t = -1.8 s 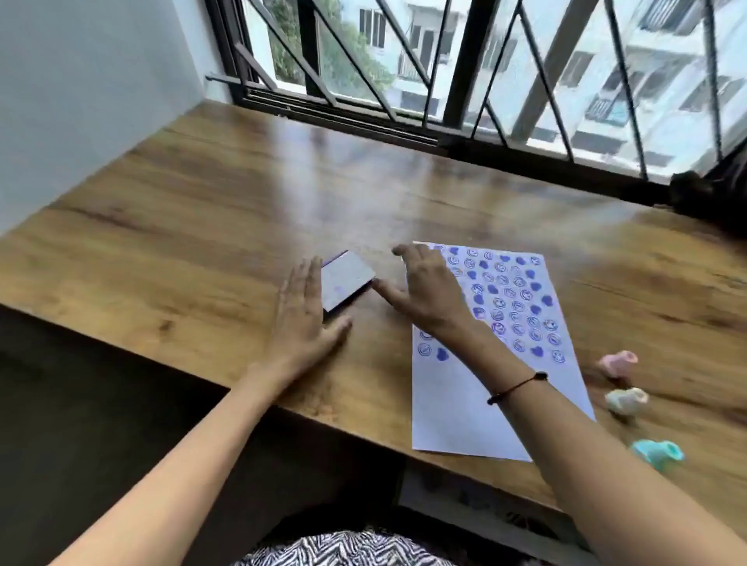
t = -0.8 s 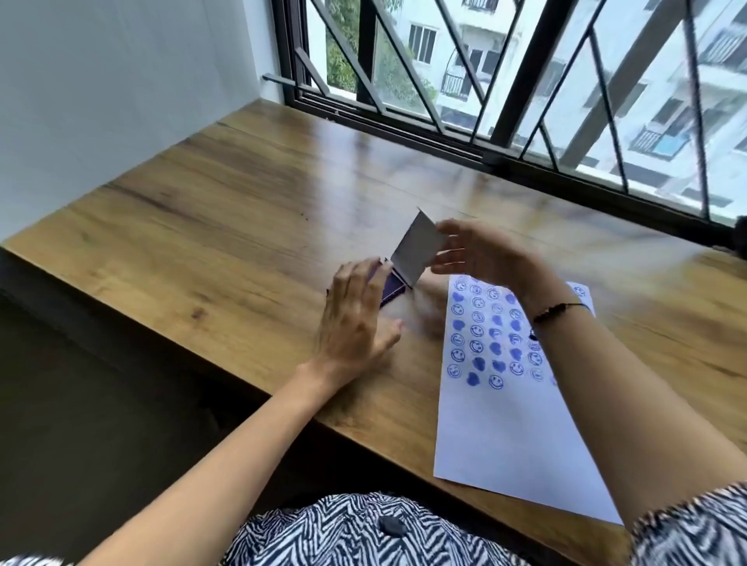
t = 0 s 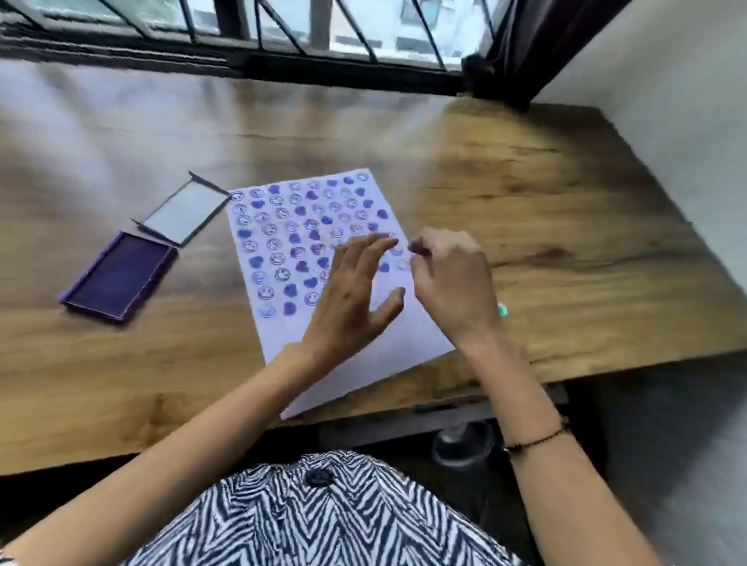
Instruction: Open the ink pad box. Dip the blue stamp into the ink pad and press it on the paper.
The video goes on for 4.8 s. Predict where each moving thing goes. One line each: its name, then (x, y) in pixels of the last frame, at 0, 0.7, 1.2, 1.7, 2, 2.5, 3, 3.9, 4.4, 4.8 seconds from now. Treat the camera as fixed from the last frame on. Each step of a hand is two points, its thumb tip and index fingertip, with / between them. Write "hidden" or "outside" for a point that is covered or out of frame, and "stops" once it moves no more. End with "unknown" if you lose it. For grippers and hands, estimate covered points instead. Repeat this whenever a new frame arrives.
blue stamp: (502, 310) (446, 285) (259, 270) (109, 271) (108, 278) (109, 261) (340, 297) (349, 299) (346, 297) (401, 280)
blue stamp cap: hidden (432, 285) (215, 282) (61, 294) (58, 301) (49, 303) (273, 295) (299, 296) stops
left hand: (399, 280)/(388, 238) (423, 297)/(427, 266) (223, 289)/(221, 275) (78, 298)/(52, 285) (65, 302)/(47, 289) (50, 303)/(59, 293) (273, 303)/(276, 286) (300, 303)/(297, 289) stops
right hand: (422, 251)/(411, 243) (444, 281)/(440, 271) (242, 274)/(237, 267) (96, 265)/(95, 258) (97, 277)/(92, 269) (98, 267)/(90, 265) (332, 303)/(326, 293) (357, 294)/(347, 288) (352, 292)/(343, 288) (391, 285)/(390, 272)

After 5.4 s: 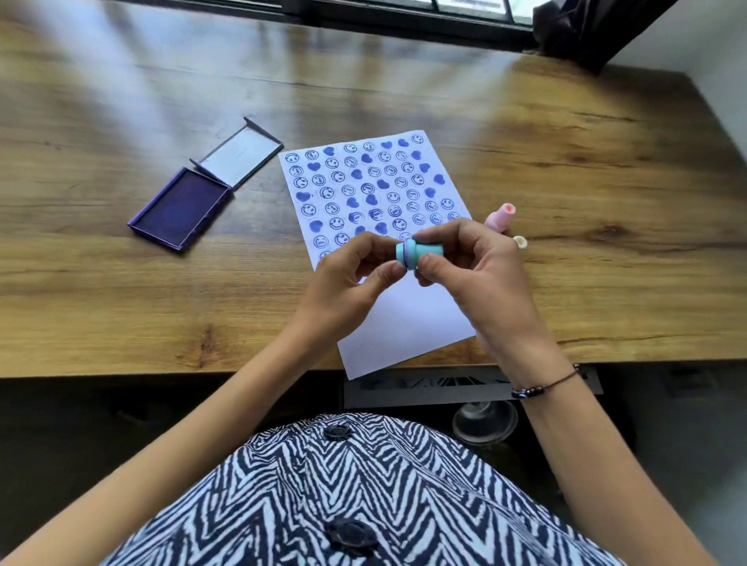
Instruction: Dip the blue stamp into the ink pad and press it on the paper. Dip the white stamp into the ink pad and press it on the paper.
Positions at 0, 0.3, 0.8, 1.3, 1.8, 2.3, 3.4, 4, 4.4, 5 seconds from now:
blue stamp: (423, 253) (442, 263) (559, 270) (567, 275) (575, 280) stops
white stamp: (518, 243) (518, 243) (518, 243) (516, 251) (434, 227) (240, 215) hidden (412, 239) (420, 243) (410, 245)
blue stamp cap: (400, 254) (426, 262) hidden hidden hidden hidden hidden hidden hidden hidden
white stamp cap: hidden hidden hidden hidden (423, 226) (226, 220) (166, 234) (368, 221) (384, 231) (384, 235)
left hand: (405, 263)/(410, 248) (426, 269)/(427, 259) (517, 256)/(512, 247) (501, 249)/(505, 240) (420, 230)/(431, 218) (229, 219)/(238, 219) (170, 232)/(175, 227) (364, 223)/(365, 212) (381, 232)/(381, 220) (379, 235)/(381, 224)
right hand: (414, 257)/(415, 240) (435, 263)/(440, 251) (569, 268)/(561, 258) (522, 245)/(532, 232) (436, 219)/(440, 216) (250, 200)/(239, 202) (177, 192)/(165, 198) (405, 243)/(403, 233) (421, 242)/(417, 233) (412, 242)/(409, 235)

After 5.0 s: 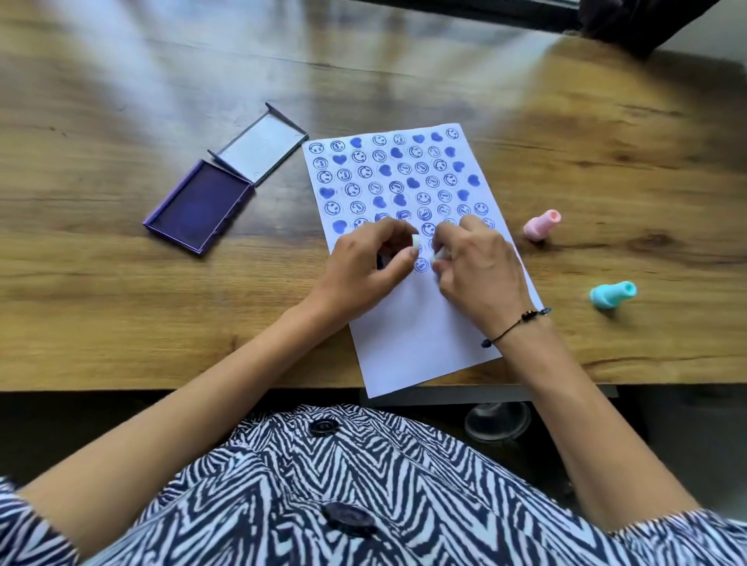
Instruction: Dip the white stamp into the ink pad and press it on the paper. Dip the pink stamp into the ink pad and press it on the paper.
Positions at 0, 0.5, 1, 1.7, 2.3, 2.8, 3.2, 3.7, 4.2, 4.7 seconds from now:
white stamp: (442, 254) (442, 255) (472, 247) (506, 257) (572, 256) stops
pink stamp: (542, 225) (542, 225) (542, 225) (542, 225) (542, 225) (519, 200) (419, 191) (208, 183) (191, 204) (327, 222)
white stamp cap: (416, 244) (416, 243) (427, 241) (481, 253) hidden hidden hidden hidden hidden hidden
pink stamp cap: hidden hidden hidden hidden hidden (507, 200) (406, 191) (156, 218) (144, 233) (149, 231)
left hand: (411, 245)/(413, 231) (413, 246)/(414, 232) (425, 242)/(434, 227) (480, 255)/(494, 239) (509, 238)/(524, 219) (488, 208)/(496, 190) (415, 189)/(416, 187) (157, 215)/(164, 211) (141, 229)/(160, 228) (148, 228)/(162, 225)
right hand: (444, 251)/(440, 243) (444, 252)/(440, 243) (458, 238)/(465, 233) (491, 247)/(497, 243) (586, 243)/(586, 239) (520, 192)/(521, 192) (409, 186)/(420, 184) (202, 176)/(190, 172) (191, 196)/(182, 202) (197, 196)/(181, 202)

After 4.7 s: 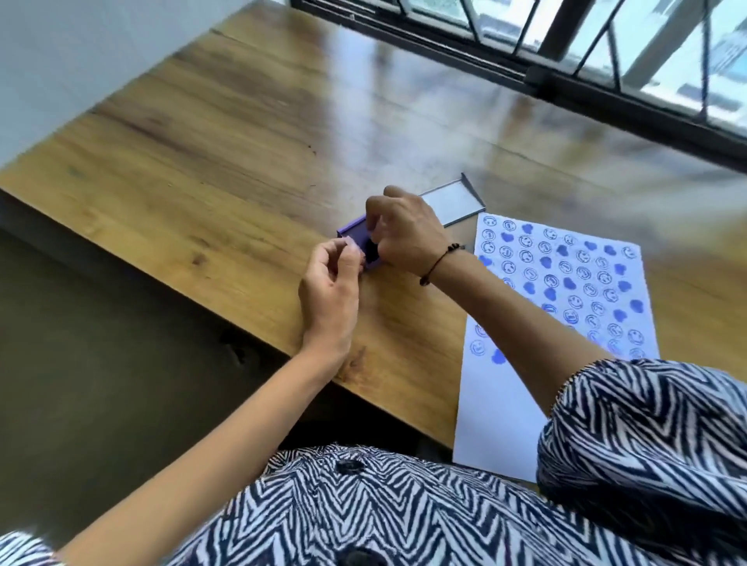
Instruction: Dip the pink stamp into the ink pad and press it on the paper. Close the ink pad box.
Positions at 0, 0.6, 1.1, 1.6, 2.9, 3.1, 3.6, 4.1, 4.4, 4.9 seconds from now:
pink stamp: (480, 289) (624, 370) (600, 373) (589, 370) (626, 388) (637, 393) (703, 363) (712, 372) (717, 377) (717, 377)
pink stamp cap: (350, 243) (586, 343) (581, 345) (580, 349) (613, 379) (636, 387) hidden hidden hidden hidden
left hand: (354, 241)/(358, 241) (582, 348)/(579, 334) (578, 351)/(576, 336) (579, 354)/(576, 340) (611, 382)/(623, 372) (626, 387)/(634, 382) (678, 354)/(690, 340) (667, 330)/(677, 317) (528, 222)/(533, 197) (451, 220)/(434, 184)
right hand: (386, 227)/(372, 227) (621, 367)/(621, 359) (611, 368)/(606, 359) (612, 372)/(603, 358) (634, 381)/(651, 382) (647, 383)/(659, 385) (746, 369)/(727, 357) (719, 346)/(735, 339) (590, 246)/(597, 240) (486, 197)/(485, 197)

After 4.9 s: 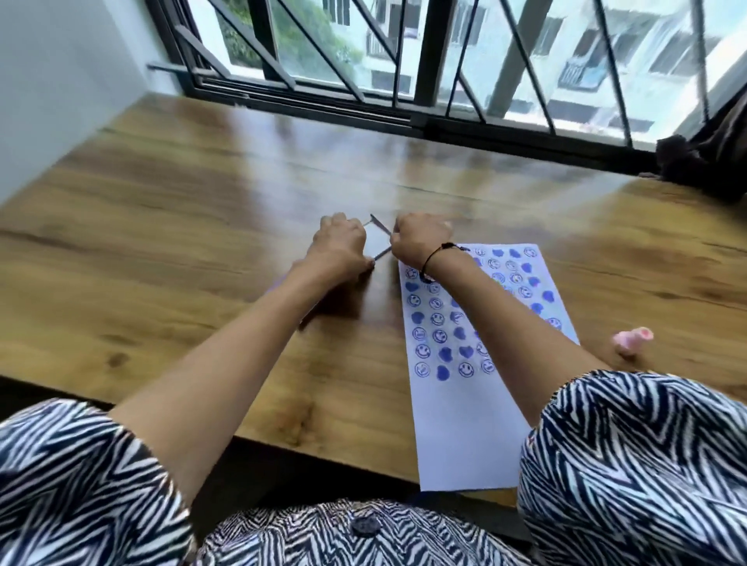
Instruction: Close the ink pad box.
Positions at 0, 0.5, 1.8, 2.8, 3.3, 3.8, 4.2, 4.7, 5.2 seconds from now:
grey ink pad lid: (373, 240) (356, 201) (300, 291) (292, 288) (301, 299) (298, 296) stops
left hand: (372, 258)/(349, 229) (363, 225)/(340, 183) (266, 250)/(274, 237) (268, 256)/(277, 244) stops
right hand: (397, 232)/(398, 231) (386, 173)/(363, 219) (294, 323)/(316, 273) (283, 316)/(310, 276) (292, 327)/(318, 285) (292, 322)/(317, 284) (290, 326)/(315, 287) (292, 322)/(316, 275) (291, 317)/(315, 280)

